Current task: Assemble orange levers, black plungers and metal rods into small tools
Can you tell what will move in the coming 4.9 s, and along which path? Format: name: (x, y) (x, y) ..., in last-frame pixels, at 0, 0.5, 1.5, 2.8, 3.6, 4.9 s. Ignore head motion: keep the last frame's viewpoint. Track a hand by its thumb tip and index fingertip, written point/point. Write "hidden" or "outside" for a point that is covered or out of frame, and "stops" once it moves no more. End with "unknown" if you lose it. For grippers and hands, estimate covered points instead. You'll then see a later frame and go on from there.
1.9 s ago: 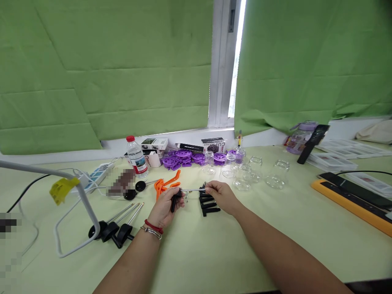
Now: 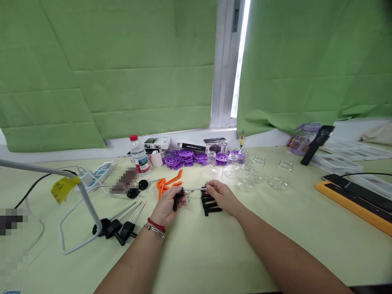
black plunger with metal rod: (181, 194) (181, 194) (181, 194) (182, 194) (185, 201) hidden
left hand: (183, 187)/(183, 190) (183, 187)/(182, 189) (182, 187)/(182, 189) (183, 188)/(183, 190) (194, 199)/(194, 191) (141, 193)/(140, 192)

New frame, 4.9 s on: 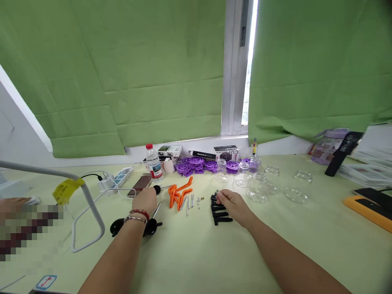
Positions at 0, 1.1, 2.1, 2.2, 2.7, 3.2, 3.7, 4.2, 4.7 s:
black plunger with metal rod: (147, 194) (209, 202) (178, 193) (179, 193) (182, 195) (190, 199) stops
left hand: (154, 197)/(154, 196) (207, 223)/(216, 217) (180, 191)/(178, 190) (181, 192)/(179, 190) (184, 193)/(183, 193) (191, 197)/(190, 195) stops
right hand: (218, 193)/(217, 201) (222, 189)/(222, 193) (206, 199)/(203, 200) (206, 199)/(203, 201) (211, 191)/(211, 191) (215, 198)/(217, 197) (215, 198)/(217, 197) (215, 197)/(216, 197) (216, 196)/(218, 201)

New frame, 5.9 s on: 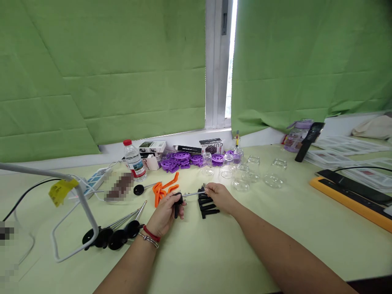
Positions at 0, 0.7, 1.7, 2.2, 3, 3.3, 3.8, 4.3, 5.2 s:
right hand: (206, 190)/(211, 196) (204, 187)/(206, 194) (204, 187)/(205, 194) (205, 184)/(207, 198) (203, 190)/(205, 190) (203, 190)/(204, 188) (204, 189)/(208, 195) (204, 188)/(206, 192) (204, 188)/(205, 189)

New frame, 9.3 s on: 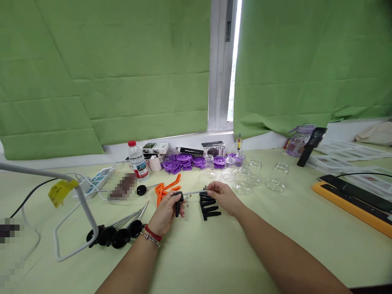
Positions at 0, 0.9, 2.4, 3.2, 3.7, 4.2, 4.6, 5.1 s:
black plunger with metal rod: (179, 198) (180, 198) (180, 198) (180, 198) (180, 199) (180, 199) (180, 199) (161, 190)
left hand: (182, 194)/(182, 195) (183, 195)/(182, 196) (182, 194)/(182, 196) (182, 194)/(182, 196) (183, 194)/(181, 195) (182, 194)/(182, 197) (182, 195)/(182, 197) (167, 187)/(164, 187)
right hand: (206, 192)/(208, 191) (207, 188)/(209, 197) (207, 188)/(208, 197) (206, 189)/(207, 197) (205, 192)/(206, 192) (206, 191)/(207, 198) (206, 192)/(207, 199) (206, 189)/(206, 196)

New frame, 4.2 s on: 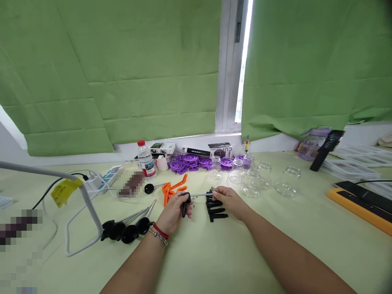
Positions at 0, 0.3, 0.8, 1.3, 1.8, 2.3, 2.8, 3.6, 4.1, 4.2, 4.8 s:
black plunger with metal rod: (187, 199) (187, 199) (169, 189) (120, 201) (130, 214) stops
left hand: (189, 194)/(189, 197) (189, 195)/(189, 197) (174, 186)/(172, 187) (130, 196)/(126, 202) (132, 205)/(130, 212) (139, 208)/(135, 215) (178, 209)/(178, 208) (174, 196)/(175, 194) (155, 185)/(151, 181) (155, 186)/(152, 183) (154, 181)/(152, 181)

